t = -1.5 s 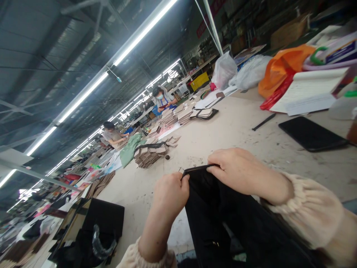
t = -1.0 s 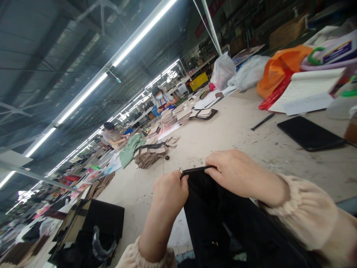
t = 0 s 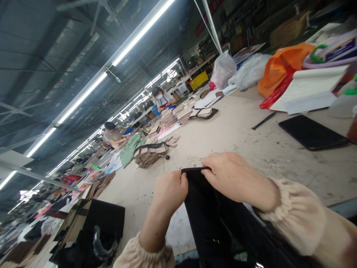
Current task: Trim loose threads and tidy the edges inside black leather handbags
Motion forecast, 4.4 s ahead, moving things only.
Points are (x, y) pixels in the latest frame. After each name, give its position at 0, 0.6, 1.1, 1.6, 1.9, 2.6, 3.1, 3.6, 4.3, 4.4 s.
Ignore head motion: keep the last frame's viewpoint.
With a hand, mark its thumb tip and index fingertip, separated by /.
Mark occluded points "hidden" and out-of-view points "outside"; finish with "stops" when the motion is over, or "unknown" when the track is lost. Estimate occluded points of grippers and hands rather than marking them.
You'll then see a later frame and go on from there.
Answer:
black leather handbag: (233, 226) (231, 226) (229, 224) (229, 224) (226, 226) stops
left hand: (184, 174)/(182, 186) (186, 172)/(182, 181) (192, 177)/(189, 167) (195, 172)/(195, 175) (197, 177)/(199, 173) (190, 171)/(196, 170) (185, 176)/(188, 182) (181, 184)/(177, 197) (176, 186)/(186, 192) (178, 189)/(188, 190)
right hand: (206, 167)/(211, 173) (206, 167)/(211, 174) (205, 168)/(211, 175) (205, 168)/(212, 174) (205, 170)/(210, 176) (206, 169)/(212, 177) (206, 169)/(213, 177) (203, 171)/(210, 178) (203, 171)/(207, 173) (199, 174)/(200, 170)

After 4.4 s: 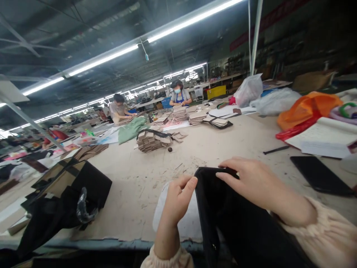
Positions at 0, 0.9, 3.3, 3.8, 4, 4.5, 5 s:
black leather handbag: (239, 227) (234, 235) (212, 236) (205, 211) (207, 209) (234, 236) (248, 243)
left hand: (195, 178)/(201, 183) (188, 184)/(195, 196) (185, 187)/(188, 199) (188, 190)/(192, 197) (196, 192)/(200, 188) (192, 186)/(199, 181) (196, 187)/(204, 178)
right hand: (221, 172)/(219, 169) (194, 176)/(194, 179) (188, 176)/(191, 177) unknown

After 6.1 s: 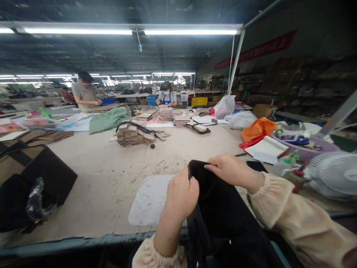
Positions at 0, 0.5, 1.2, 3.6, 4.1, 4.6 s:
black leather handbag: (226, 222) (225, 221) (226, 222) (195, 200) (185, 207) (200, 187)
left hand: (191, 178)/(195, 170) (186, 176)/(195, 170) (186, 177)/(196, 171) (176, 207)/(170, 186) (180, 193)/(182, 174) (180, 192)/(183, 171)
right hand: (206, 165)/(214, 173) (201, 167)/(203, 168) (200, 163)/(207, 167) unknown

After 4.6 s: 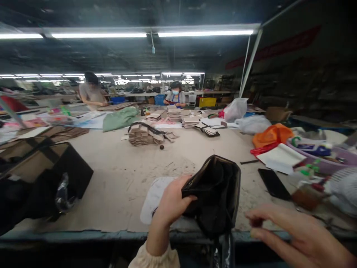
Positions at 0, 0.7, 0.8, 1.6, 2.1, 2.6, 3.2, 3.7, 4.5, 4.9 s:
left hand: (192, 197)/(195, 177) (193, 192)/(193, 178) (193, 191)/(194, 179) (191, 185)/(194, 179) (191, 185)/(193, 180) (191, 185)/(190, 177) (190, 184)/(189, 176) (192, 185)/(193, 177) stops

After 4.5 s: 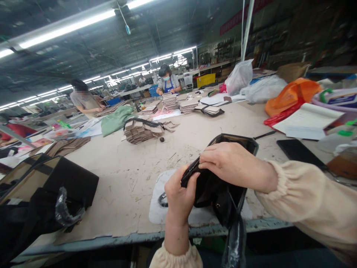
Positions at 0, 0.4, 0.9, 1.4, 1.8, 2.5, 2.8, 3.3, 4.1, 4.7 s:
black leather handbag: (220, 186) (221, 185) (222, 184) (222, 183) (228, 178) (228, 177) (228, 176) (227, 178) (221, 176) (222, 175)
left hand: (196, 175)/(193, 167) (196, 175)/(197, 166) (196, 174)/(197, 166) (196, 173)/(197, 169) (195, 170)/(196, 171) (197, 170)/(196, 171) (197, 170)/(195, 170) (194, 171)/(187, 163) (193, 169)/(191, 169) (198, 168)/(194, 168)
right hand: (201, 163)/(208, 167) (203, 164)/(210, 167) (205, 162)/(211, 166) (205, 162)/(211, 164) (217, 156)/(217, 158) (216, 150)/(220, 153) (218, 151)/(220, 153) (217, 152)/(221, 153) (215, 149)/(217, 151) (214, 149)/(217, 151)

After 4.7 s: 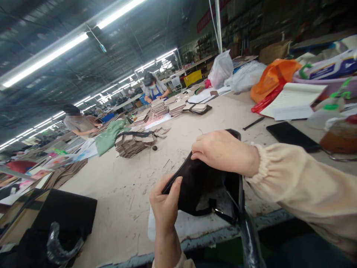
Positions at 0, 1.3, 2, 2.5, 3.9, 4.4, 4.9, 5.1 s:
black leather handbag: (206, 180) (220, 187) (222, 220) (223, 214) (223, 211) stops
left hand: (180, 178)/(178, 177) (188, 186)/(190, 186) (195, 197)/(197, 199) (190, 186)/(192, 196) (193, 188)/(189, 202) (194, 187)/(188, 203) (204, 194)/(198, 187) (199, 190)/(191, 173)
right hand: (193, 154)/(199, 155) (203, 160)/(205, 162) (201, 186)/(206, 185) (214, 173)/(213, 170) (213, 167)/(216, 169) (211, 166)/(216, 167) (208, 163)/(212, 163) (210, 161)/(213, 162)

